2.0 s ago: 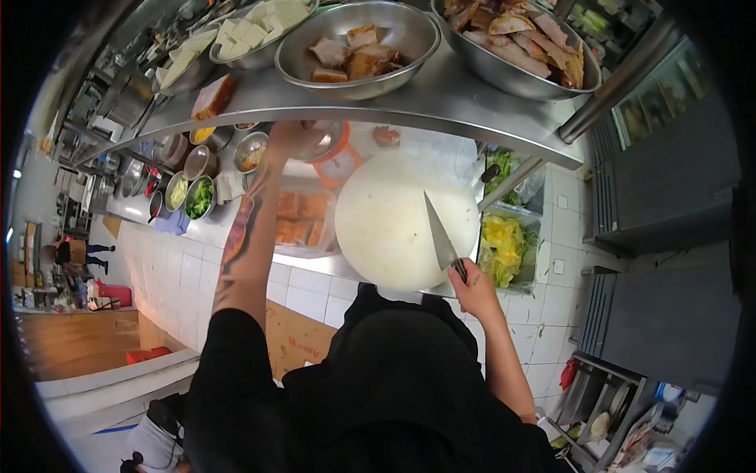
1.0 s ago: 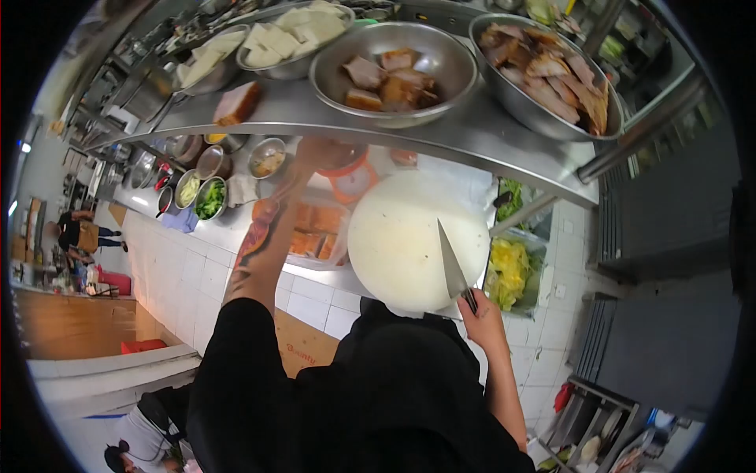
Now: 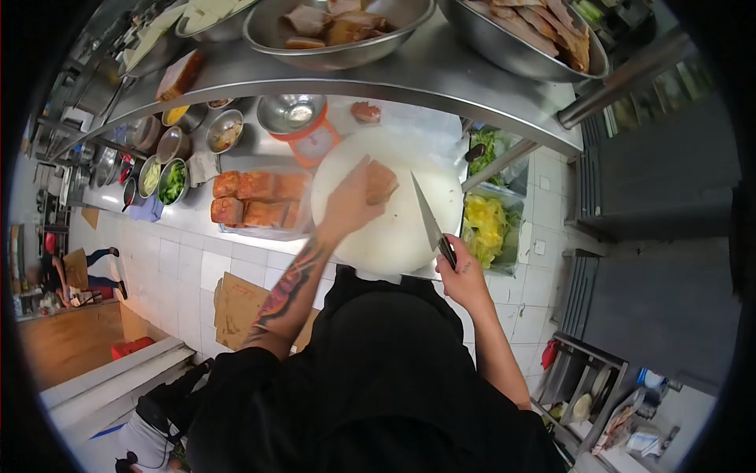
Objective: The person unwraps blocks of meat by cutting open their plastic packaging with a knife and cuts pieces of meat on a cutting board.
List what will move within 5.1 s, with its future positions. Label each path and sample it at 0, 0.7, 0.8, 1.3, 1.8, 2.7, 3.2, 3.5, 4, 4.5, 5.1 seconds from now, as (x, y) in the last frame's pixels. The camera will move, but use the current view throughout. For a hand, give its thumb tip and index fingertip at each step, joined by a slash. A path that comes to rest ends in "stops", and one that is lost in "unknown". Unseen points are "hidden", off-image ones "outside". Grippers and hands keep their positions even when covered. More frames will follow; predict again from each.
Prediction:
kitchen knife with black handle: (432, 222) (409, 221) (407, 220) (382, 183) (400, 220) (445, 235) stops
small square piece of roast pork: (378, 183) (375, 189) (373, 189) (366, 190) (377, 187) (356, 201) (356, 201) (356, 201) (323, 140) hidden hidden
left hand: (386, 198)/(361, 152) (382, 200)/(368, 175) (378, 197)/(364, 174) (378, 192)/(363, 178) (381, 194)/(366, 181) (234, 166)/(220, 109) (153, 91)/(174, 43) (145, 131)/(137, 90) (346, 148)/(334, 121) (313, 104)/(311, 89) (315, 110)/(312, 91)
right hand: (441, 255)/(445, 236) (428, 253)/(433, 236) (428, 253)/(434, 240) (395, 192)/(411, 194) (406, 231)/(419, 236) (453, 256)/(461, 263) (449, 257)/(456, 261) stops

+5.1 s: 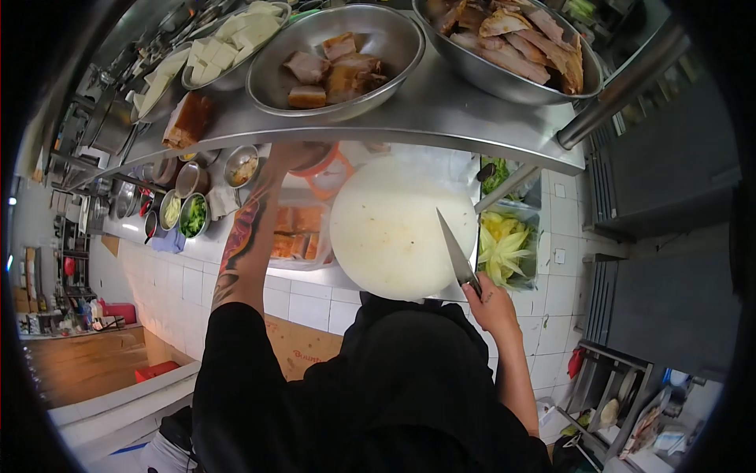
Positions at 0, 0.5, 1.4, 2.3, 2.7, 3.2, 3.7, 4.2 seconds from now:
kitchen knife with black handle: (459, 257) (428, 251) (436, 253) (400, 221) (400, 220) (424, 230) (419, 241) (420, 241)
small square piece of roast pork: hidden (386, 236) (379, 232) (382, 226) (385, 225) (400, 241) hidden hidden
left hand: (326, 144)/(321, 126) (385, 227)/(374, 208) (378, 229)/(370, 209) (388, 222)/(374, 211) (390, 220)/(375, 209) (413, 249)/(397, 228) (322, 146)/(321, 124) (325, 145)/(322, 127)
right hand: (468, 284)/(475, 279) (440, 278)/(447, 270) (449, 281)/(455, 269) (421, 252)/(431, 251) (416, 245)/(425, 243) (440, 254)/(450, 252) (433, 261)/(441, 261) (434, 264)/(442, 264)

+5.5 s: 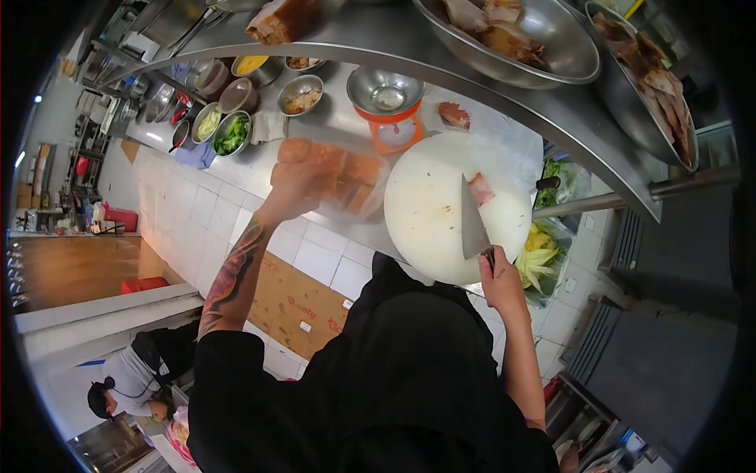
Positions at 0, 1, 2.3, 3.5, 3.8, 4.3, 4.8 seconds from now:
kitchen knife with black handle: (474, 225) (497, 254) (503, 262) (468, 232) stops
thin pink slice of pork: (481, 189) (469, 186) (458, 123) hidden hidden hidden hidden
white plastic bag: (506, 140) (506, 140) (506, 140) (498, 172) hidden hidden hidden
left hand: (313, 197)/(325, 168) (464, 178)/(471, 172) (470, 126)/(465, 115) (460, 113)/(455, 106) (457, 116)/(451, 109) (474, 139)/(468, 131) (471, 138)/(464, 132)
right hand: (481, 256)/(488, 250) (503, 284)/(496, 290) (507, 292)/(511, 283) (475, 277)/(482, 250) (471, 189)/(479, 166) (519, 127)/(527, 122) (528, 131)/(537, 128)

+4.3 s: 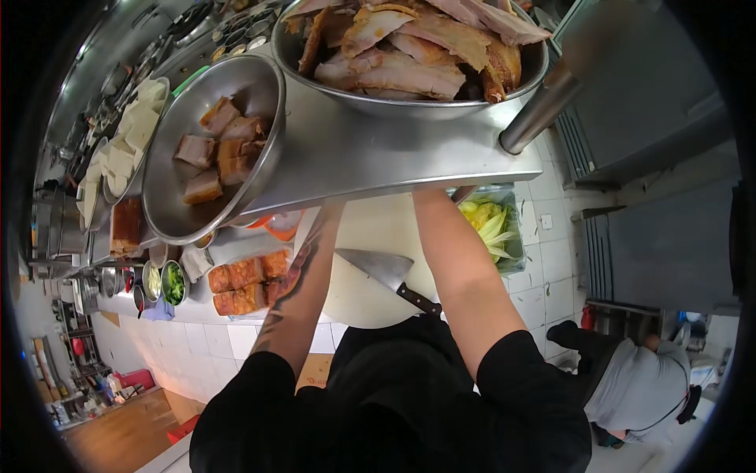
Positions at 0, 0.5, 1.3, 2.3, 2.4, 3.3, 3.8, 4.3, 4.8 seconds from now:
kitchen knife with black handle: (387, 274) (387, 274) (387, 274) (387, 274) (388, 274) (434, 305) (420, 242) (428, 270) (380, 286)
white plastic bag: hidden hidden (424, 266) (471, 247) stops
block of pork belly: hidden hidden (359, 269) (306, 286) (311, 281) (338, 263) (363, 272) (363, 255) (365, 267)
left hand: (355, 175)/(347, 170) (353, 175)/(346, 172) (311, 263)/(321, 235) (265, 302)/(277, 280) (273, 293)/(284, 274) (319, 260)/(305, 241) (390, 307)/(382, 272) (359, 258)/(330, 224) (338, 272)/(328, 256)
right hand: (383, 140)/(389, 128) (391, 138)/(401, 127) (467, 220)/(458, 218) (482, 247)/(481, 241) (421, 295)/(420, 276) (461, 326)/(460, 319) (439, 266)/(436, 248) (438, 296)/(442, 277) (402, 317)/(401, 294)

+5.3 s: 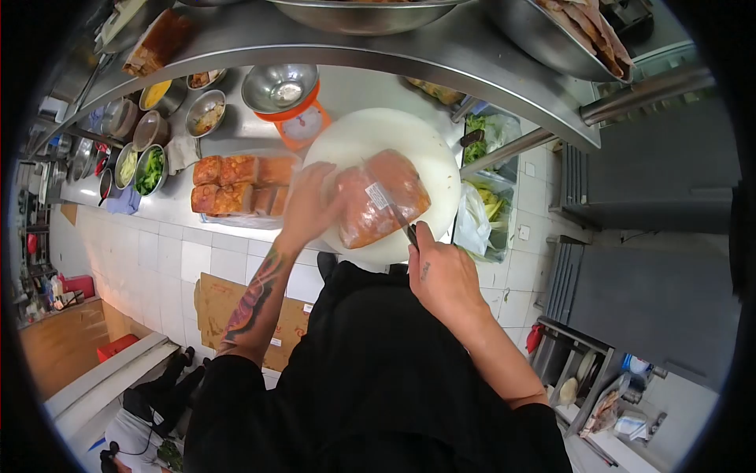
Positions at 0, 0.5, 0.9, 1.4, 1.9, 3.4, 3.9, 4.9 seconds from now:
kitchen knife with black handle: (396, 213) (383, 179) (404, 205) (400, 200) (431, 190) (370, 190) (398, 225) (444, 253)
block of pork belly: (378, 199) (363, 197) (358, 201) (358, 203) (345, 198) (350, 211) (347, 207) (393, 163)
long plastic-wrapped piece of pork: hidden hidden (389, 173) (389, 173) (423, 142) stops
left hand: (348, 195)/(338, 169) (373, 233)/(363, 192) (371, 235)/(364, 197) (369, 233)/(365, 200) (337, 215)/(353, 163) (358, 224)/(352, 200) (358, 224)/(352, 202) (389, 169)/(413, 149)
right hand: (415, 248)/(422, 230) (388, 188)/(402, 184) (400, 217)/(421, 216) (397, 217)/(416, 214) (444, 216)/(454, 215) (378, 212)/(390, 208) (392, 243)/(411, 242) (474, 279)/(481, 272)

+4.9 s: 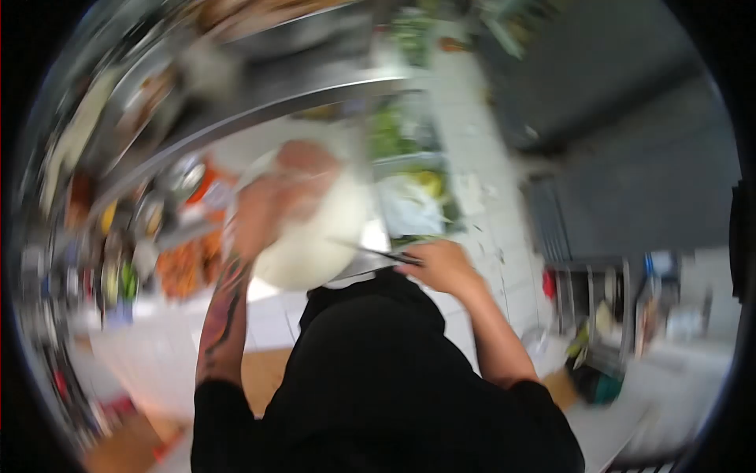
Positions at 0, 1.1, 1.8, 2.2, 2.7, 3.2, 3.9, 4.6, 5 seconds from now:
kitchen knife with black handle: (378, 252) (339, 251) (343, 253) (354, 260) (353, 258) (335, 251) (335, 251) (337, 249) (323, 253)
block of pork belly: (269, 201) (261, 222) (255, 221) (255, 221) (255, 221) (259, 247) (183, 182) stops
clear plastic wrapper piece: hidden (241, 221) (229, 253) (325, 223) hidden hidden hidden hidden hidden
left hand: (279, 205)/(289, 178) (248, 223)/(240, 212) (224, 252)/(232, 250) (309, 214)/(314, 212) (310, 206)/(299, 189) (267, 258)/(248, 222) (194, 180)/(186, 158) (193, 187)/(188, 158) (189, 183)/(184, 155)
right hand: (401, 265)/(409, 256) (366, 273)/(375, 260) (369, 269)/(374, 256) (371, 275)/(375, 260) (377, 274)/(380, 260) (361, 265)/(366, 254) (360, 270)/(363, 254) (363, 267)/(366, 252) (349, 269)/(352, 253)

